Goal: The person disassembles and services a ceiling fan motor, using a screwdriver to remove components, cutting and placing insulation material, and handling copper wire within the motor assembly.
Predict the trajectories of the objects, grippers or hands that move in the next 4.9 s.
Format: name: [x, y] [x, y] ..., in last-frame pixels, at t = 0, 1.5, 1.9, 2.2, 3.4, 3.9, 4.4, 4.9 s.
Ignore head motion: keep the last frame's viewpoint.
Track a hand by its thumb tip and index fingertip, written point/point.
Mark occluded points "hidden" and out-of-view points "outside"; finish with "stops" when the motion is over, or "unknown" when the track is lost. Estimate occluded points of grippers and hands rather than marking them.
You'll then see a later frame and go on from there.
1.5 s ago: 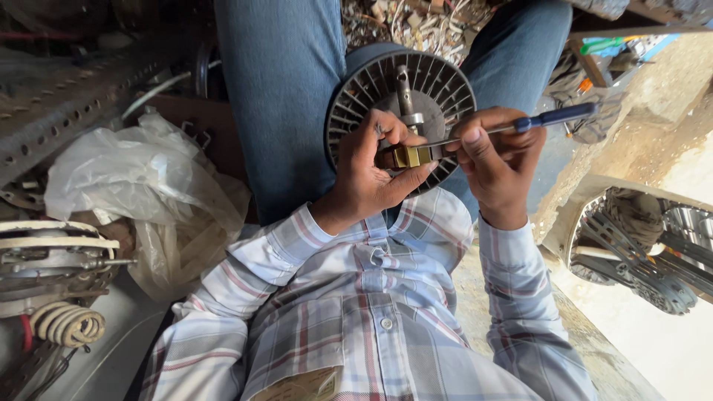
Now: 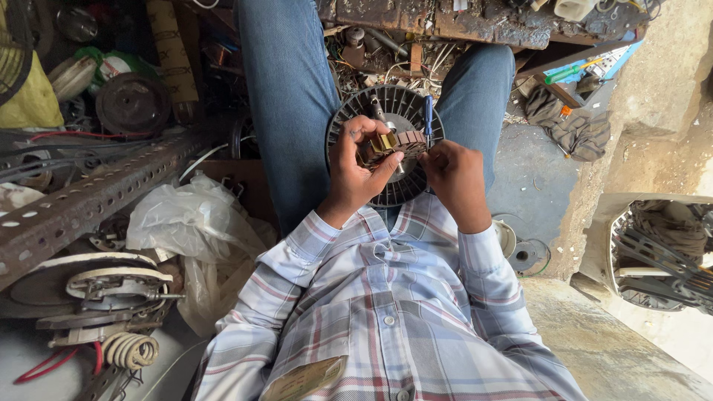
blue-handled screwdriver: [429, 131] [427, 106] stops
fan stator with shaft: [396, 145] [389, 131] [394, 132] [397, 126] [374, 136] [389, 100] stops
small yellow insulation strip: hidden hidden hidden outside [520, 7] [393, 180] [383, 170] [399, 169]
left hand: [400, 154]/[375, 128] [374, 147]/[359, 124] [372, 139]/[360, 119] [369, 135]/[360, 117] [338, 147]/[318, 126] [389, 176]/[394, 164] [390, 172]/[392, 177] [387, 170]/[389, 170]
right hand: [423, 154]/[432, 161] [412, 143]/[416, 121] outside outside [567, 2]/[548, 11] [399, 199]/[404, 196] [398, 190]/[401, 181] [402, 173]/[411, 173]

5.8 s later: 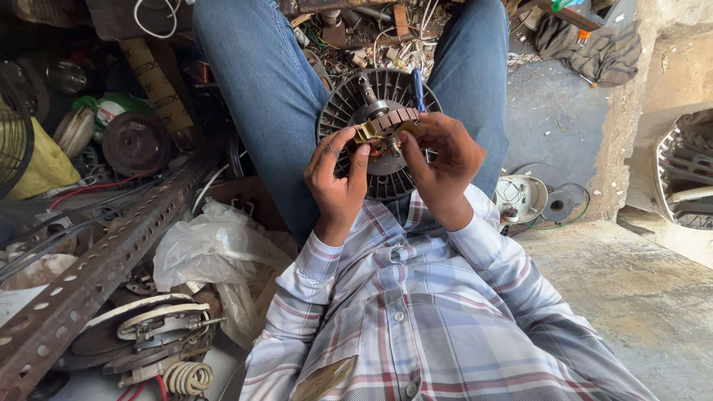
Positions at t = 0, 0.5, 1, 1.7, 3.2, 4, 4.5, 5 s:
fan stator with shaft: [385, 126] [383, 125] [384, 124] [388, 122] [371, 135] stops
small yellow insulation strip: [403, 128] [409, 126] [410, 128] [404, 125] [463, 110] [465, 44] outside outside
left hand: [365, 144]/[351, 127] [364, 143]/[352, 127] [364, 142]/[352, 126] [368, 142]/[356, 125] [276, 286]/[260, 262] [251, 73]/[248, 66] outside outside
right hand: [405, 133]/[421, 114] [409, 130]/[422, 112] [413, 130]/[425, 115] [406, 129]/[420, 121] [467, 105]/[484, 93] [466, 45]/[487, 22] outside outside

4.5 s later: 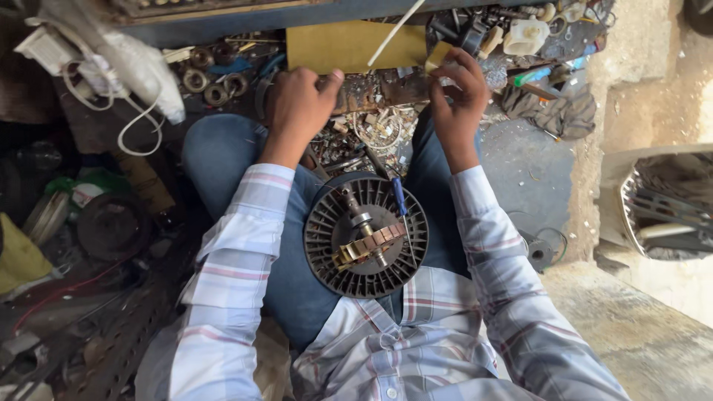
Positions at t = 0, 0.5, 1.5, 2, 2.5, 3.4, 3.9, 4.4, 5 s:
small yellow insulation strip: [439, 56] [426, 73] [457, 95] [410, 107] [399, 112] [402, 95] [399, 93] [391, 97] [388, 102]
large yellow insulation sheet: [356, 47] [363, 57] [375, 100] [387, 111] [394, 112] [396, 144] [393, 140] [391, 144] [390, 145]
left hand: [337, 72]/[314, 92] [327, 69]/[309, 88] [358, 97]/[342, 100] [370, 127]/[349, 137] [383, 146]/[356, 154] [366, 106]/[348, 108] [361, 104]/[340, 113] [365, 110]/[346, 117] [361, 113]/[347, 118]
right hand: [433, 81]/[434, 75] [427, 95]/[427, 89] [453, 114]/[460, 112] [407, 119]/[413, 109] [382, 124]/[391, 110] [417, 102]/[425, 81] [416, 100]/[424, 86] [421, 97]/[424, 92] [419, 102]/[422, 97]

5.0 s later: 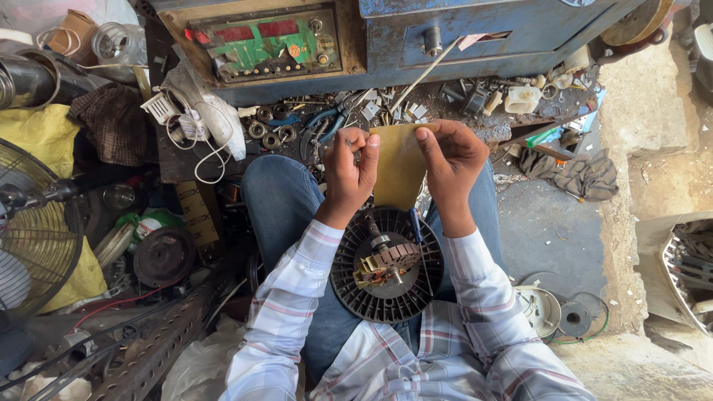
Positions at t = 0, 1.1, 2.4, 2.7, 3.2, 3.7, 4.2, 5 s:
small yellow insulation strip: [397, 130] [378, 136] [374, 135] [360, 104] [336, 113] [331, 110] [326, 95] [337, 103]
large yellow insulation sheet: [399, 166] [431, 151] [424, 122] [444, 70] [402, 62] [384, 56] [390, 43] [400, 53]
orange-handled scissors: hidden hidden hidden hidden outside outside [498, 185] [482, 245]
left hand: [375, 137]/[364, 142] [355, 133]/[370, 134] [377, 146]/[385, 151] [365, 115]/[378, 123] [346, 126]/[356, 127] [338, 115]/[347, 116] [335, 102]/[343, 106] [343, 111]/[352, 118]
right hand: [421, 130]/[425, 127] [402, 110]/[401, 104] [410, 105]/[415, 69] [438, 255]/[441, 242] outside outside [499, 219]/[508, 213] [468, 251]/[484, 234]

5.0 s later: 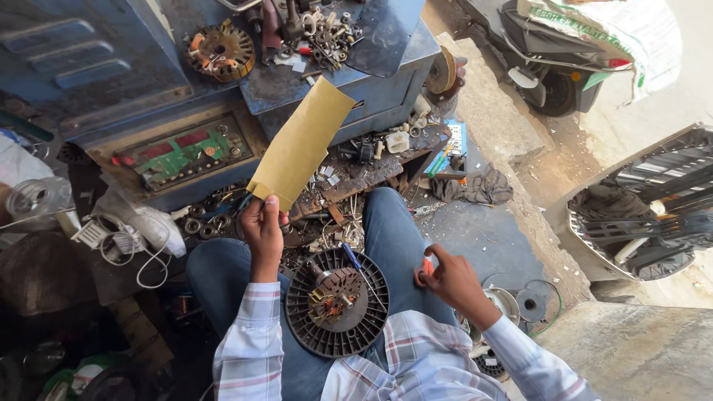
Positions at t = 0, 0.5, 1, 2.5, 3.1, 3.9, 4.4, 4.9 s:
small yellow insulation strip: [265, 193] [265, 197] [289, 218] [289, 219] [288, 219] [290, 220] stops
large yellow insulation sheet: [302, 143] [313, 144] [340, 162] [340, 161] [340, 159] [344, 160] [344, 163] [343, 171]
orange-handled scissors: [428, 265] [404, 249] [354, 255] [334, 249] [337, 248] [335, 248] stops
left hand: [272, 197]/[282, 201] [278, 205]/[288, 202] [295, 225]/[307, 224] [293, 225]/[306, 216] [291, 225]/[306, 220] [293, 227]/[309, 225] [293, 228]/[310, 227] [297, 231]/[312, 238]
right hand: [421, 275]/[426, 256] [415, 261]/[407, 247] [366, 279]/[352, 257] [351, 268]/[332, 255] [355, 269]/[336, 258] [349, 269]/[331, 257] [348, 265]/[330, 252] [341, 258]/[323, 247]

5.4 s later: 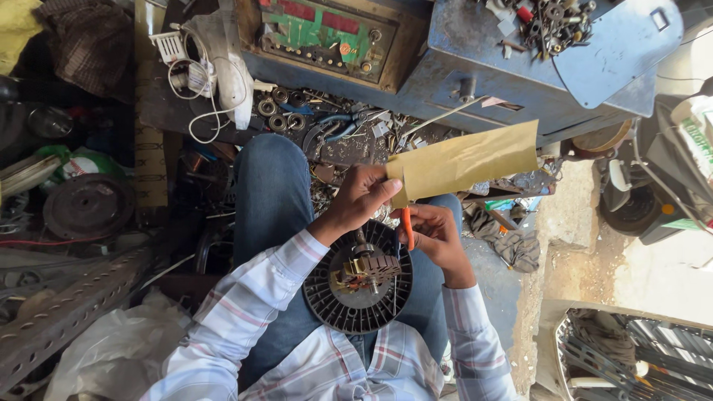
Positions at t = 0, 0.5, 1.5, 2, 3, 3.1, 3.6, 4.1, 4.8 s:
small yellow insulation strip: [396, 176] [391, 185] [394, 181] [390, 178] [352, 153] [353, 154] [356, 154] [367, 145] [389, 142]
large yellow insulation sheet: [466, 159] [471, 161] [443, 157] [431, 154] [423, 157] [423, 158] [430, 161] [406, 149] [418, 155]
orange-handled scissors: [405, 214] [405, 216] [409, 208] [406, 201] [400, 187] [401, 183] [401, 179] [407, 196] [426, 188]
left hand: [398, 182]/[400, 193] [395, 172]/[405, 175] [398, 174]/[400, 187] [394, 172]/[393, 189] [349, 147]/[357, 161] [350, 149]/[358, 161] [353, 147]/[359, 165] [372, 147]/[370, 158] [400, 143]/[393, 137]
right hand: [404, 237]/[397, 213] [404, 239]/[396, 216] [411, 231]/[405, 212] [404, 221]/[398, 208] [413, 196]/[388, 199] [419, 187]/[393, 194] [394, 193]/[411, 159] [406, 207]/[414, 184] [421, 203]/[432, 188]

